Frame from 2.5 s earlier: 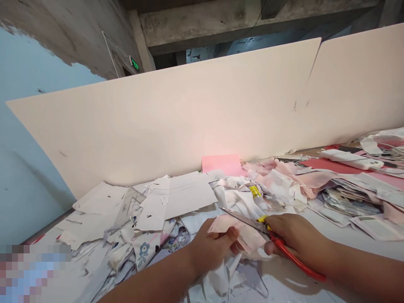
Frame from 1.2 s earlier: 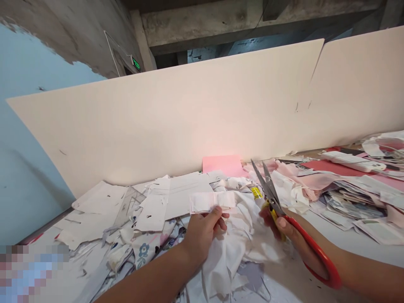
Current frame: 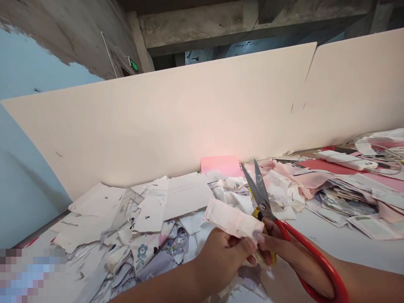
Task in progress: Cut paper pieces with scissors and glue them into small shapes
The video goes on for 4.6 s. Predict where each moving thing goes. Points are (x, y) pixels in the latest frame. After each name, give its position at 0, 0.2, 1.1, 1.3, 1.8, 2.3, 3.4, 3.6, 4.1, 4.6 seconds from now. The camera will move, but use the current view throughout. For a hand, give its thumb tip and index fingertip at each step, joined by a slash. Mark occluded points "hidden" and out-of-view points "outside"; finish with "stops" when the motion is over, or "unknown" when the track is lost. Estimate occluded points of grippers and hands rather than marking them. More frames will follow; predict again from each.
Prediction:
red and yellow handled scissors: (275, 222) (271, 219) (266, 227) (266, 226) (266, 226) (265, 226) (264, 224) (264, 225) stops
small pale pink paper piece with lavender back: (234, 221) (219, 211) (209, 207) (209, 208) (210, 209) (210, 209) (212, 207) (214, 210) (214, 212) (214, 213)
left hand: (256, 237)/(265, 248) (235, 219)/(241, 235) (221, 211)/(225, 226) (222, 213)/(225, 228) (223, 215)/(226, 229) (222, 214)/(226, 230) (225, 216)/(228, 230) stops
right hand: (258, 233)/(262, 251) (262, 235)/(256, 225) (260, 239)/(271, 235) (260, 238)/(271, 237) (259, 237)/(272, 238) (259, 235)/(275, 238) (263, 240)/(267, 234) (262, 241)/(270, 236) (262, 241)/(272, 236) (261, 238)/(276, 238)

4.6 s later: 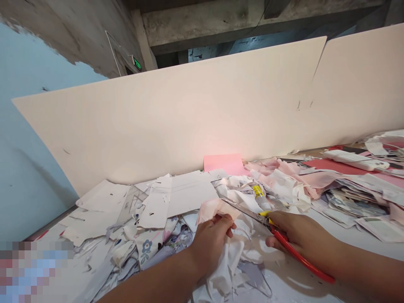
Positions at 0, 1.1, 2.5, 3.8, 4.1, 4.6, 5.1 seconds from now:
red and yellow handled scissors: (270, 227) (273, 216) (277, 228) (269, 227) (269, 226) (270, 226) (269, 204)
small pale pink paper piece with lavender back: (218, 211) (217, 206) (239, 225) (230, 218) (230, 218) (230, 218) (229, 211)
left hand: (228, 215)/(231, 232) (228, 213)/(232, 230) (238, 218)/(240, 245) (227, 210)/(230, 236) (227, 211)/(230, 237) (226, 213)/(229, 237) (226, 206)/(234, 233)
right hand: (265, 237)/(281, 238) (268, 229)/(276, 236) (268, 245)/(270, 241) (266, 237)/(278, 238) (267, 234)/(277, 241) (270, 234)/(278, 240) (261, 215)/(274, 220)

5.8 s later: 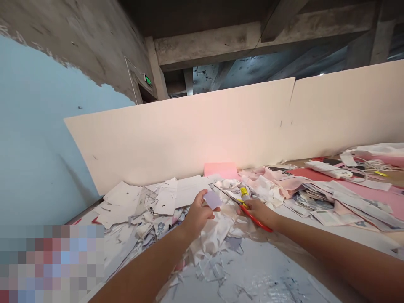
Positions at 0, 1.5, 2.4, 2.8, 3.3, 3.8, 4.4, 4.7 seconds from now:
red and yellow handled scissors: (242, 206) (258, 249) (255, 253) (256, 253) (255, 253) (256, 253) (262, 244) (270, 243)
small pale pink paper piece with lavender back: (212, 199) (204, 223) (210, 230) (212, 231) (211, 231) (213, 231) (220, 238) (230, 253)
left hand: (213, 213)/(208, 192) (222, 264)/(206, 221) (231, 280)/(211, 228) (236, 285)/(214, 228) (237, 288)/(213, 230) (238, 289)/(214, 231) (233, 276)/(229, 241) (238, 268)/(228, 247)
right hand: (236, 213)/(248, 214) (249, 258)/(252, 269) (250, 263)/(265, 289) (247, 264)/(265, 288) (246, 264)/(264, 288) (248, 258)/(263, 283) (260, 259)/(256, 269) (257, 251)/(247, 252)

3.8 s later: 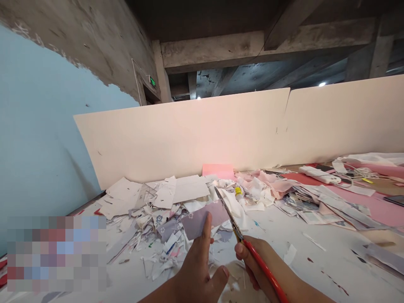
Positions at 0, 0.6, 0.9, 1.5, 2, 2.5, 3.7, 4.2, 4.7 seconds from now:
red and yellow handled scissors: (241, 237) (247, 230) (253, 230) (256, 228) (248, 233) (253, 233) (248, 231) (246, 245) (245, 245)
small pale pink paper piece with lavender back: (205, 219) (212, 225) (219, 237) (222, 246) (231, 270) (232, 253) (217, 240) stops
left hand: (224, 266)/(206, 218) (220, 256)/(219, 228) (225, 249)/(218, 234) (206, 245)/(216, 245) (217, 258)/(229, 256) (214, 236)/(230, 245) (210, 228)/(209, 235) (211, 225)/(210, 226) (210, 224)/(209, 224)
right hand: (233, 240)/(245, 262) (243, 242)/(241, 252) (241, 235)/(234, 238) (240, 239)/(239, 239) (233, 254)/(231, 246) (235, 246)/(231, 242) (240, 246)/(245, 242) (240, 253)/(254, 259) (238, 252)/(255, 260)

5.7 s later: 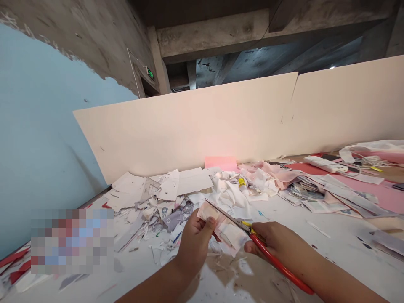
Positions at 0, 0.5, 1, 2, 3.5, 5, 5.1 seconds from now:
red and yellow handled scissors: (251, 234) (250, 232) (253, 223) (233, 190) (222, 189) (239, 178) (239, 177)
small pale pink paper piece with lavender back: (222, 227) (222, 225) (216, 223) (215, 201) (206, 176) (216, 187) (216, 187)
left hand: (216, 215)/(215, 215) (215, 215)/(215, 216) (210, 209)/(210, 208) (216, 194)/(218, 195) (204, 171)/(206, 171) (213, 191)/(217, 192) (212, 191)/(217, 192)
right hand: (247, 242)/(263, 251) (246, 241)/(261, 251) (245, 232)/(253, 240) (221, 198)/(221, 193) (220, 187)/(217, 202) (227, 184)/(229, 183) (227, 183)/(229, 182)

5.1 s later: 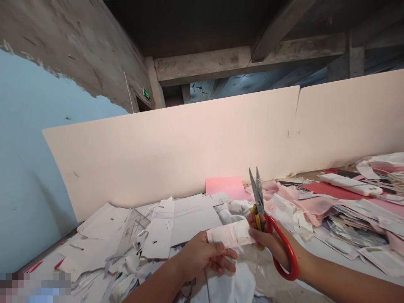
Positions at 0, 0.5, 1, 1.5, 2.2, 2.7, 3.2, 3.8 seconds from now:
red and yellow handled scissors: (264, 218) (265, 220) (250, 234) (250, 236) (249, 236) (249, 237) (249, 239) (250, 241)
small pale pink paper piece with lavender back: (231, 235) (231, 237) (211, 217) (209, 219) (208, 218) (207, 218) (207, 218) (210, 220)
left hand: (226, 244)/(233, 243) (231, 243)/(227, 234) (213, 222)/(210, 214) (211, 223)/(210, 216) (210, 222)/(209, 215) (210, 222)/(209, 215) (210, 221)/(209, 215) (212, 224)/(210, 217)
right hand: (248, 229)/(249, 225) (248, 231)/(247, 227) (248, 239)/(250, 254) (248, 238)/(259, 263) (249, 240)/(260, 264) (248, 241)/(256, 259) (244, 249)/(255, 260) (252, 251)/(255, 264)

